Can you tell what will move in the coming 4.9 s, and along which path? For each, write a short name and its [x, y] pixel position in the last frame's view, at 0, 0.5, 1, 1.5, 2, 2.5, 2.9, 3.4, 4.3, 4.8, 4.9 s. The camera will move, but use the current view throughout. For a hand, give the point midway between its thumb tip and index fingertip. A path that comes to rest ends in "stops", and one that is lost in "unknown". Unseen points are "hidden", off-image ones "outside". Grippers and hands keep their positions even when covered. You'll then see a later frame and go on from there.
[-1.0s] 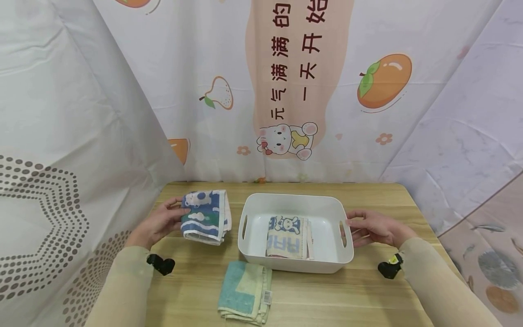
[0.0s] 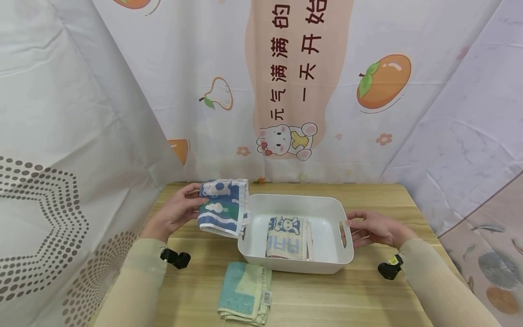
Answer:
blue cartoon-patterned folded towel: [223, 207] [235, 207] [247, 209] [255, 214] [264, 218] [272, 220] [274, 222] [277, 223] stops
left hand: [205, 196] [217, 196] [229, 197] [239, 200] [248, 202] [256, 204] [261, 206] stops
right hand: [345, 225] [345, 225] [346, 225] [348, 215] [332, 201] [299, 202] [288, 205] [286, 207] [292, 210] [297, 205] [297, 205]

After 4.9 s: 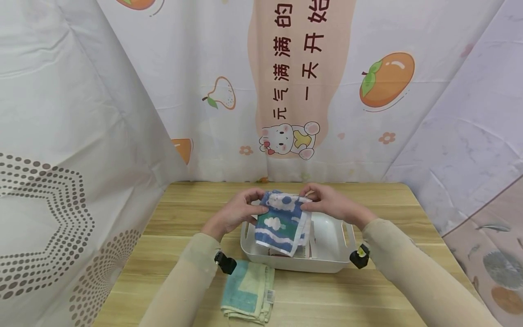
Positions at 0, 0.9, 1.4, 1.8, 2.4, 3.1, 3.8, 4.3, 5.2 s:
left hand: [267, 205] [274, 202] [274, 201] [274, 200] [275, 200] [277, 202] [280, 204] [280, 206] [279, 210]
right hand: [300, 204] [299, 201] [300, 198] [302, 201] [303, 203] [303, 206] [304, 208] [305, 210] [305, 213]

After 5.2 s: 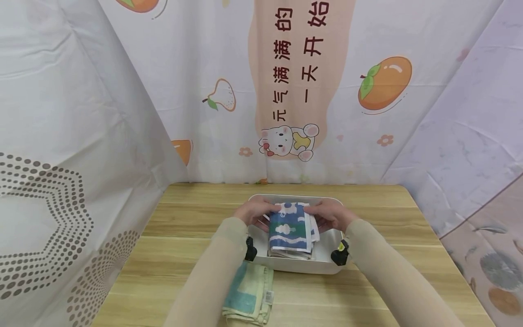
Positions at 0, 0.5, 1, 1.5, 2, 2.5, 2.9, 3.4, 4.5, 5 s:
left hand: [278, 212] [278, 214] [277, 216] [277, 218] [277, 219] [276, 221] [276, 220] [273, 214] [255, 212] [242, 221]
right hand: [304, 215] [305, 217] [305, 219] [306, 221] [307, 222] [307, 224] [307, 223] [312, 217] [336, 206] [348, 206]

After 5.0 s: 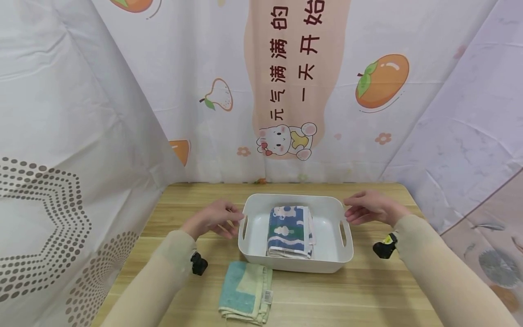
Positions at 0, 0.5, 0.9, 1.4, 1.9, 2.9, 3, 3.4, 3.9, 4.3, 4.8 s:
left hand: [240, 220] [232, 233] [229, 245] [230, 256] [231, 263] [230, 270] [230, 271] [232, 271] [235, 274] [232, 273] [227, 269]
right hand: [346, 205] [346, 210] [345, 215] stops

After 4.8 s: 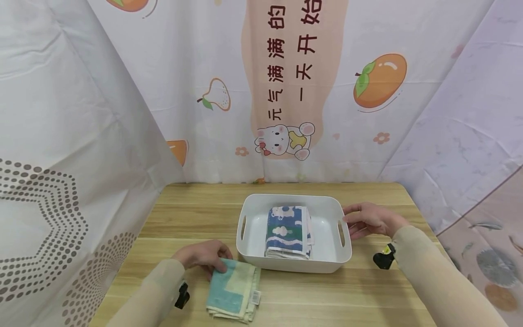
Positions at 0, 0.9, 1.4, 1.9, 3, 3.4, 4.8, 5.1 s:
teal and cream folded towel: [234, 290] [220, 280] [216, 270] [215, 258] [225, 247] [233, 243] [254, 233] [258, 231]
left hand: [225, 270] [211, 260] [207, 251] [205, 240] [217, 224] [223, 221] [240, 211] [244, 211]
right hand: [342, 218] [342, 219] [342, 218] [342, 219] [342, 218] [343, 217] [305, 209] [294, 215]

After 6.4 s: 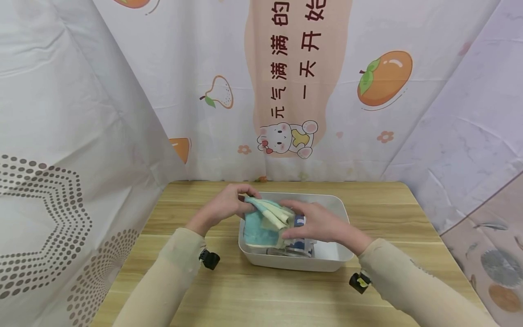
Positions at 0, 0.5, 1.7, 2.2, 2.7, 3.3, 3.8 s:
teal and cream folded towel: [268, 224] [270, 223] [276, 223] [285, 221] [291, 219] stops
left hand: [257, 206] [259, 206] [265, 204] [271, 199] [277, 199] [278, 203] [280, 212]
right hand: [278, 221] [279, 218] [294, 207] [299, 204] [304, 202] [306, 203] [306, 207]

